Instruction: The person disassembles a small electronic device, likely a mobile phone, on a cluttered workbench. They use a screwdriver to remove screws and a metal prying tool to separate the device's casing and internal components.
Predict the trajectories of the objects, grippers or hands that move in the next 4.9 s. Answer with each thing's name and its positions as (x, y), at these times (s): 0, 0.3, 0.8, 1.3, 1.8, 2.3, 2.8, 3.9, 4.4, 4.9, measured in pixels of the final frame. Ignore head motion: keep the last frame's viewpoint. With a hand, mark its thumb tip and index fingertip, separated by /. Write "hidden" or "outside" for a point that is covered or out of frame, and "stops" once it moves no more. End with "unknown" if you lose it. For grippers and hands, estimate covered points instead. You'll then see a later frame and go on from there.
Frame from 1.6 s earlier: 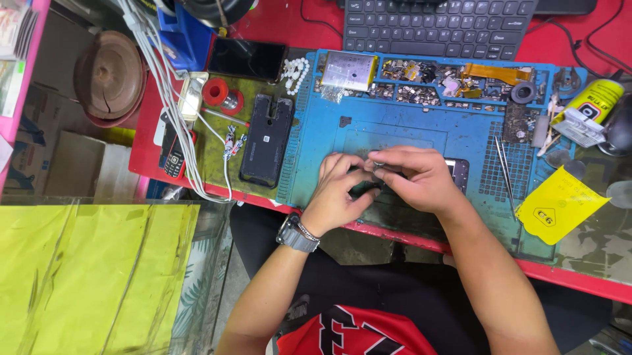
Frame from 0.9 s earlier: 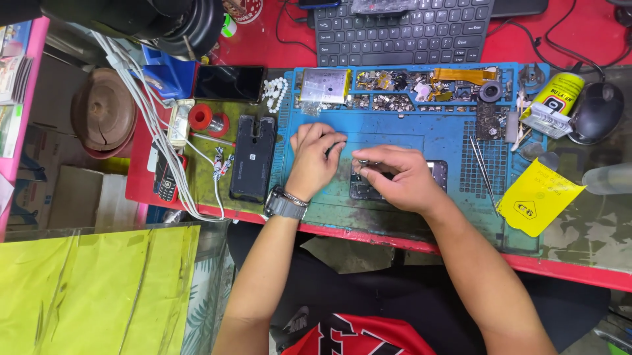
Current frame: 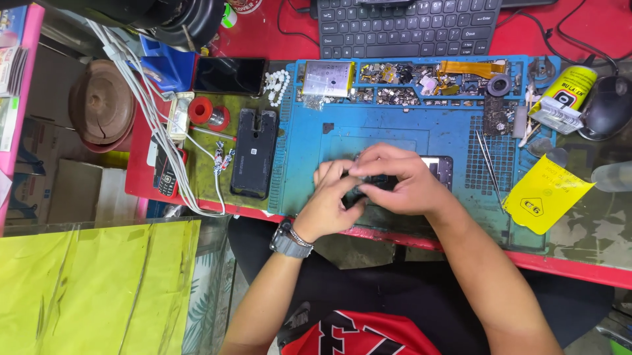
silver precision screwdriver: (357, 177) (356, 178) (363, 169) (376, 164) (387, 148) (363, 166) (352, 197) (355, 188) (356, 185) (383, 153)
left hand: (365, 205)/(364, 189) (367, 204)/(365, 189) (371, 192)/(367, 188) (367, 194)/(362, 188) (332, 143)/(335, 145) (334, 138)/(338, 129) (352, 201)/(355, 190) (352, 195)/(350, 196) (368, 200)/(361, 197) (349, 158)/(351, 157)
right hand: (360, 185)/(354, 173) (360, 182)/(357, 175) (366, 172)/(357, 156) (373, 165)/(369, 143) (385, 146)/(387, 121) (364, 172)/(357, 153) (355, 206)/(349, 191) (361, 190)/(350, 183) (360, 192)/(350, 180) (383, 147)/(382, 125)

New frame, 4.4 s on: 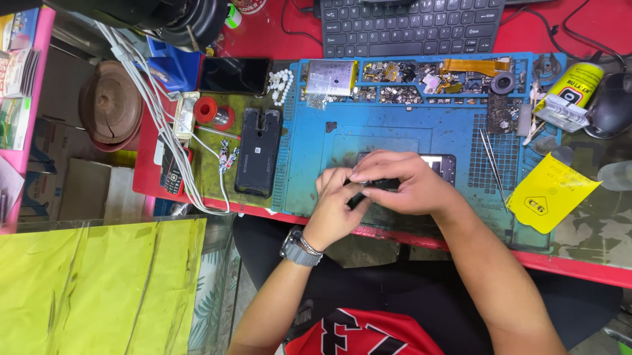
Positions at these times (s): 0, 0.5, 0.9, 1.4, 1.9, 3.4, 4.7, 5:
silver precision screwdriver: (357, 182) (386, 151) (385, 151) (367, 169) (369, 176) (375, 173) (370, 161) (374, 143)
left hand: (371, 198)/(364, 195) (351, 156)/(353, 155) (343, 139)/(351, 135) (368, 207)/(376, 189) (373, 211)/(380, 189) (377, 206)/(375, 188) (344, 156)/(360, 146) (351, 153)/(363, 147)
right hand: (362, 189)/(351, 178) (385, 145)/(384, 123) (384, 146)/(381, 126) (372, 171)/(363, 158) (378, 177)/(367, 170) (380, 177)/(372, 171) (387, 157)/(370, 160) (399, 129)/(390, 123)

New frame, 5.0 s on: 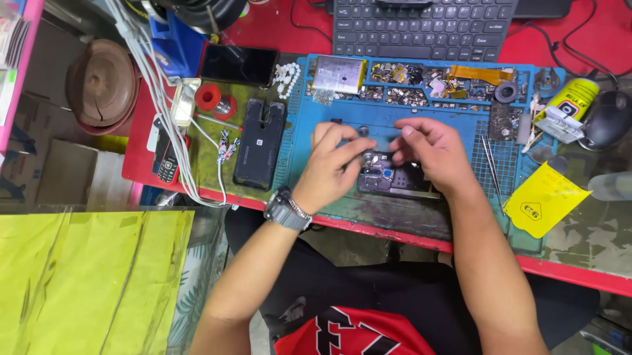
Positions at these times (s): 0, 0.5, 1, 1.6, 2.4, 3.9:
silver precision screwdriver: (380, 143) (393, 145) (445, 119) (406, 137) (379, 166) (386, 162)
left hand: (361, 151)/(374, 145) (403, 153)/(390, 129) (398, 185)/(392, 184) (354, 144)/(360, 139) (374, 189)/(375, 173) (393, 191)/(387, 176)
right hand: (407, 131)/(398, 124) (407, 136)/(406, 124) (431, 113)/(437, 97) (400, 147)/(410, 104) (388, 176)/(374, 163) (387, 167)/(384, 159)

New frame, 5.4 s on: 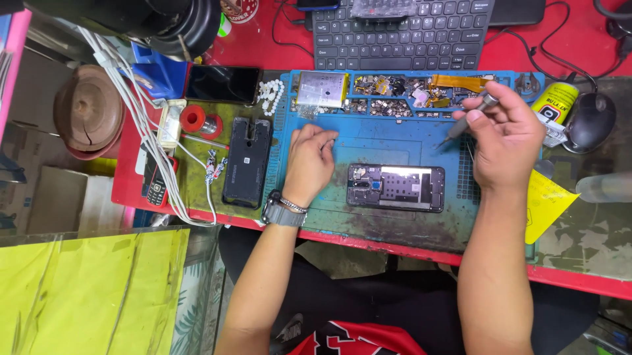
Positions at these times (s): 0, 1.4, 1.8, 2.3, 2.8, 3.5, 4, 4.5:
opened black smartphone: (396, 187) (396, 187) (400, 191) (384, 172) (363, 207) stops
silver precision screwdriver: (464, 122) (446, 122) (461, 114) (470, 111) (430, 145) (440, 164) stops
metal tweezers: (471, 155) hidden hidden hidden hidden (471, 177) (458, 170) (380, 218)
left hand: (326, 146)/(337, 133) (369, 158)/(376, 157) (416, 203)/(413, 172) (367, 171)/(363, 130) (340, 235)/(311, 183) (374, 238)/(370, 197) (400, 238)/(400, 207) (395, 237)/(394, 206)
right hand: (472, 111)/(488, 86) (460, 109)/(479, 88) (479, 100)/(500, 84) (490, 97)/(510, 83) (426, 133)/(429, 111) (478, 196)/(488, 188) (487, 185)/(496, 193) (421, 241)/(419, 223)

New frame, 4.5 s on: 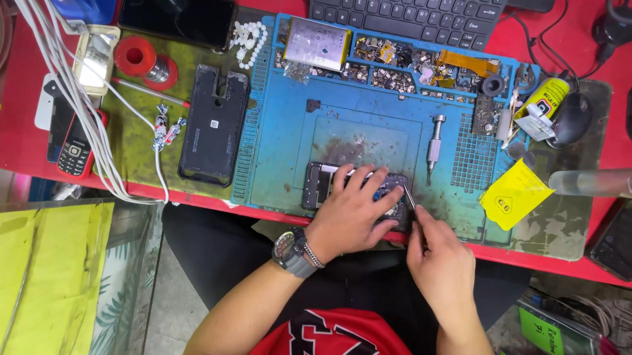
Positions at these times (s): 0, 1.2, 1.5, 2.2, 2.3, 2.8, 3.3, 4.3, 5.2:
metal tweezers: (412, 207) (410, 200) (411, 202) (420, 211) (422, 212) (423, 206) (428, 196) stops
right hand: (417, 226)/(417, 208) (410, 216)/(411, 201) (411, 212)/(419, 195) (418, 220)/(417, 206) (417, 219)/(416, 206) (426, 219)/(420, 203) (436, 207)/(426, 192) (431, 199)/(427, 196) (429, 206)/(427, 194)

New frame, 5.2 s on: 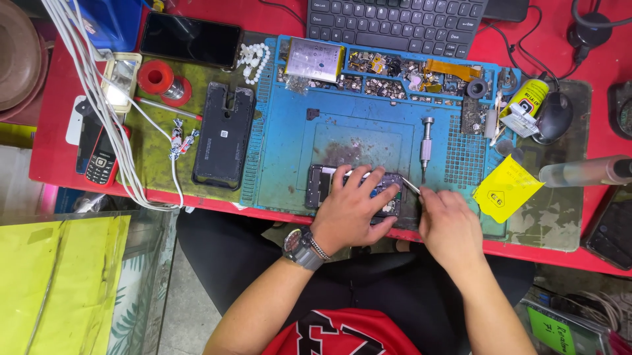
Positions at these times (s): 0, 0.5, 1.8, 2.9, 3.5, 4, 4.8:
left hand: (394, 218)/(399, 186) (393, 217)/(398, 185) (392, 217)/(397, 186) (393, 217)/(397, 185) (392, 217)/(395, 176) stops
right hand: (425, 204)/(423, 192) (432, 200)/(424, 193) (418, 199)/(417, 192) (423, 203)/(414, 196) (423, 200)/(415, 199) (417, 201)/(408, 198) (406, 207)/(408, 192)

